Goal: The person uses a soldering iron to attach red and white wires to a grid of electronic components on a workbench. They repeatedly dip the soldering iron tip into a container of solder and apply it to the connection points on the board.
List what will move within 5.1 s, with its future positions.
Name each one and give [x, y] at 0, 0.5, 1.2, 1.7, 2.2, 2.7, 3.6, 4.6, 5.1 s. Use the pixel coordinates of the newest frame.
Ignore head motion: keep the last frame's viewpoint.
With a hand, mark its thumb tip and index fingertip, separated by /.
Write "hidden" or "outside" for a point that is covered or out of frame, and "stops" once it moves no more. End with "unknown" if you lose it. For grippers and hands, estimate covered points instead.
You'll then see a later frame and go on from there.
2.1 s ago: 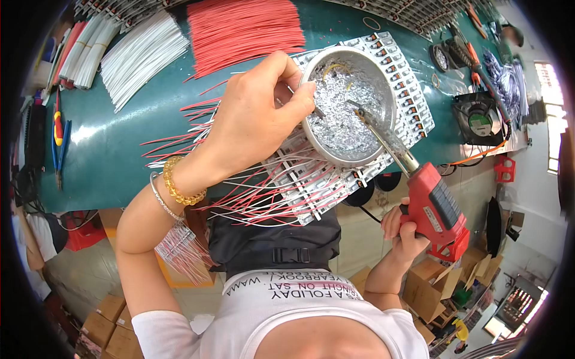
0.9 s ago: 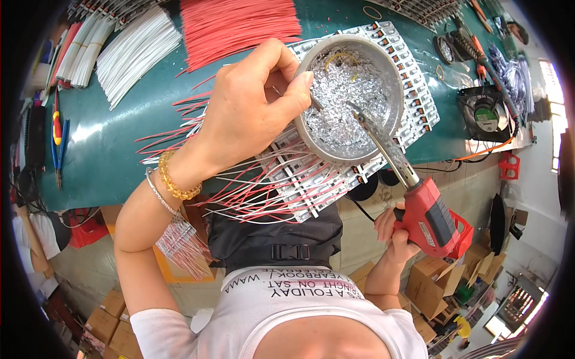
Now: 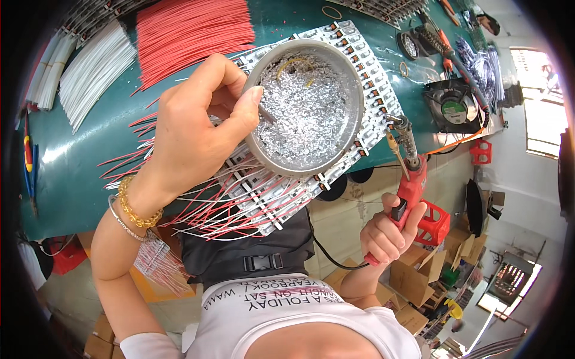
red soldering gun: [412, 184] [407, 181] [388, 224] [342, 212] [336, 205] [430, 186] [419, 152] [410, 188] [413, 187]
right hand: [424, 204]/[398, 197] [420, 199]/[396, 198] [360, 217]/[372, 214] [358, 204]/[367, 184] [358, 202]/[359, 180] [396, 223]/[388, 179] [428, 183]/[388, 159] [395, 232]/[372, 200] [404, 232]/[373, 191]

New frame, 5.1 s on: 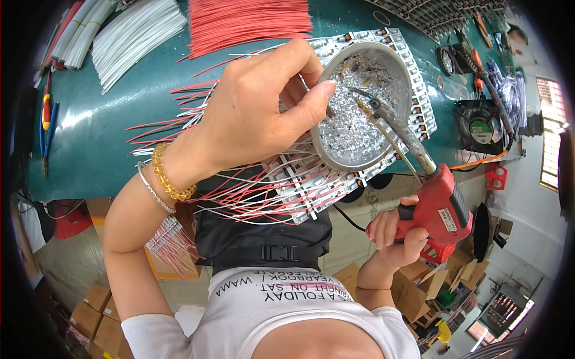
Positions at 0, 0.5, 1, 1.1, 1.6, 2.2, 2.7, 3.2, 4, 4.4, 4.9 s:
red soldering gun: [440, 196] [437, 194] [448, 188] [449, 185] [439, 180] [433, 178] [453, 204] [457, 226] [455, 197] [460, 199] [475, 207]
metal bowl of solder scraps: [361, 107] [360, 107] [359, 107] [360, 107] [360, 107] [356, 108] [386, 103] [438, 51] [434, 46] stops
white circuit board panel: [337, 179] [337, 179] [337, 179] [337, 179] [337, 179] [337, 179] [337, 179] [337, 179] [332, 105] [322, 114] [322, 114]
left hand: [320, 92]/[309, 84] [321, 91]/[311, 84] [320, 91]/[309, 83] [321, 90]/[310, 83] [320, 92]/[309, 84] [318, 92]/[308, 87] [326, 58]/[307, 67] [420, 35]/[412, 44] [317, 205]/[346, 169] [276, 28]/[283, 5] outside
right hand: [428, 237]/[403, 194] [424, 234]/[400, 194] [447, 222]/[416, 192] [451, 215]/[420, 190] [446, 204]/[422, 194] [442, 201]/[419, 202] [449, 225]/[434, 210] [448, 242]/[444, 221] [448, 216]/[438, 187] [449, 218]/[440, 190] [453, 230]/[454, 188]

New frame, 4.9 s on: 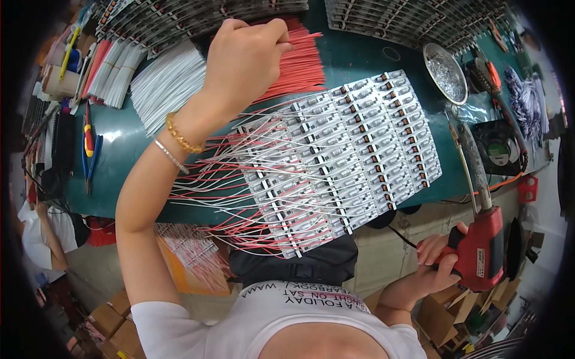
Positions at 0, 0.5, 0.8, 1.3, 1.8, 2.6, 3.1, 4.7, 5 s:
red soldering gun: [481, 239] [449, 182] [438, 174] [436, 173] [439, 187] [436, 194] [429, 195] [436, 207] [443, 208]
small bunch of red wires: [296, 39] [310, 101] [310, 103] [310, 102] [311, 103] [317, 107] [322, 105] [319, 118] [337, 115]
left hand: [291, 49]/[284, 49] [317, 103]/[305, 104] [316, 104]/[303, 106] [316, 104]/[302, 106] [317, 105]/[303, 106] [320, 113]/[309, 114] [322, 110]/[311, 113] [319, 118]/[311, 118] [323, 119]/[320, 117]
right hand: [455, 262]/[463, 219] [435, 225]/[423, 188] [429, 213]/[412, 188] [425, 212]/[411, 191] [414, 226]/[416, 199] [422, 232]/[412, 200] [407, 231]/[406, 208] [416, 243]/[412, 209] [422, 232]/[418, 209]

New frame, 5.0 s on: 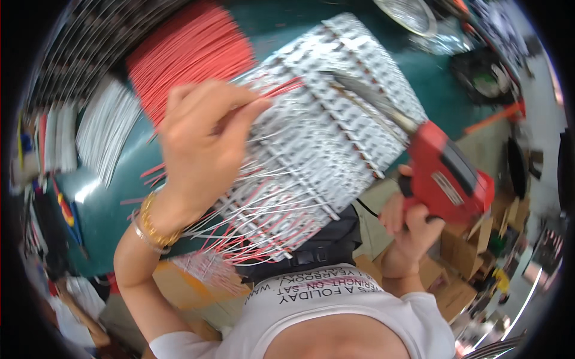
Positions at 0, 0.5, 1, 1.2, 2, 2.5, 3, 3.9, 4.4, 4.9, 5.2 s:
red soldering gun: [438, 162] [450, 171] [429, 177] [428, 176] [422, 176] [428, 182] [435, 189] [423, 187] [431, 193] [446, 197] [437, 201]
small bunch of red wires: [272, 92] [265, 102] [269, 112] [270, 112] [270, 111] [270, 111] [277, 115] [279, 119] [278, 118] [292, 120] [295, 128]
left hand: [257, 104]/[252, 103] [259, 110]/[251, 110] [273, 117]/[260, 125] [273, 117]/[259, 124] unknown
right hand: [419, 198]/[409, 166] [420, 207]/[417, 172] [415, 233]/[400, 181] [410, 231]/[400, 182] [407, 227]/[395, 184] [410, 235]/[398, 182] [421, 240]/[406, 186] [406, 236]/[397, 193] [412, 244]/[403, 191] [433, 245]/[413, 192] [424, 250]/[408, 198]

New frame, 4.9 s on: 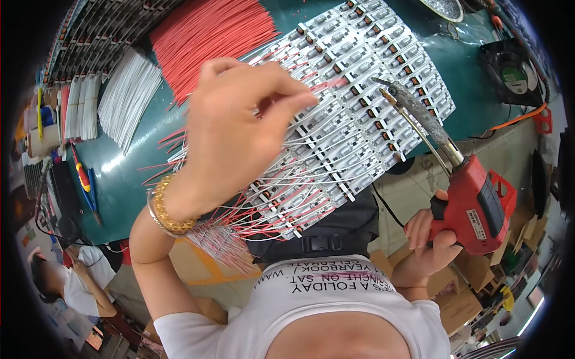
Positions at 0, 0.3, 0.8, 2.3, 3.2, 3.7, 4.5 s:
red soldering gun: [471, 192] [461, 195] [456, 191] [465, 204] [462, 206] [471, 213] [462, 213]
small bunch of red wires: [317, 89] [320, 100] [326, 97] [336, 109] [336, 110] [338, 118] [343, 120]
left hand: [298, 101]/[296, 94] [318, 105]/[306, 111] [320, 102]/[310, 111] [322, 115]/[315, 117] [325, 114]/[315, 115] [329, 122]/[321, 123] [332, 126]/[325, 127]
right hand: [452, 241]/[437, 184] [443, 245]/[431, 189] [432, 238]/[427, 195] [444, 257]/[438, 196] [437, 251]/[434, 205] [452, 263]/[442, 204] [437, 258]/[434, 206]

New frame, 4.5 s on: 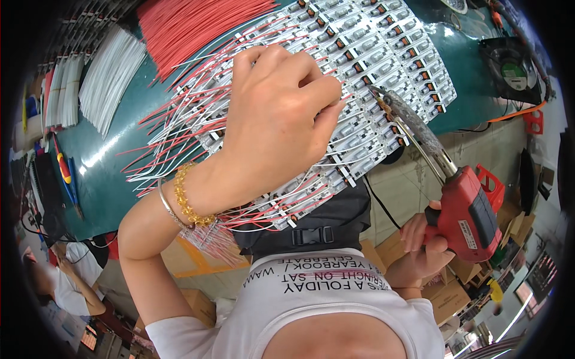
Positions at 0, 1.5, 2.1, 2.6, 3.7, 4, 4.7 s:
red soldering gun: [464, 202] [471, 200] [471, 215] [453, 211] [459, 222] [457, 220] [465, 227]
small bunch of red wires: hidden [233, 7] [348, 106] [349, 106] [359, 119] [361, 118] [368, 126]
left hand: [330, 105]/[324, 104] [229, 4]/[224, 2] [332, 115]/[323, 115] [330, 115]/[323, 120] [344, 130]/[338, 136] [345, 129]/[341, 135] [348, 136]/[346, 142]
right hand: [441, 248]/[434, 194] [452, 241]/[442, 192] [450, 259]/[440, 201] [436, 254]/[426, 204] [435, 264]/[433, 214] [435, 259]/[433, 213] [448, 269]/[440, 214]

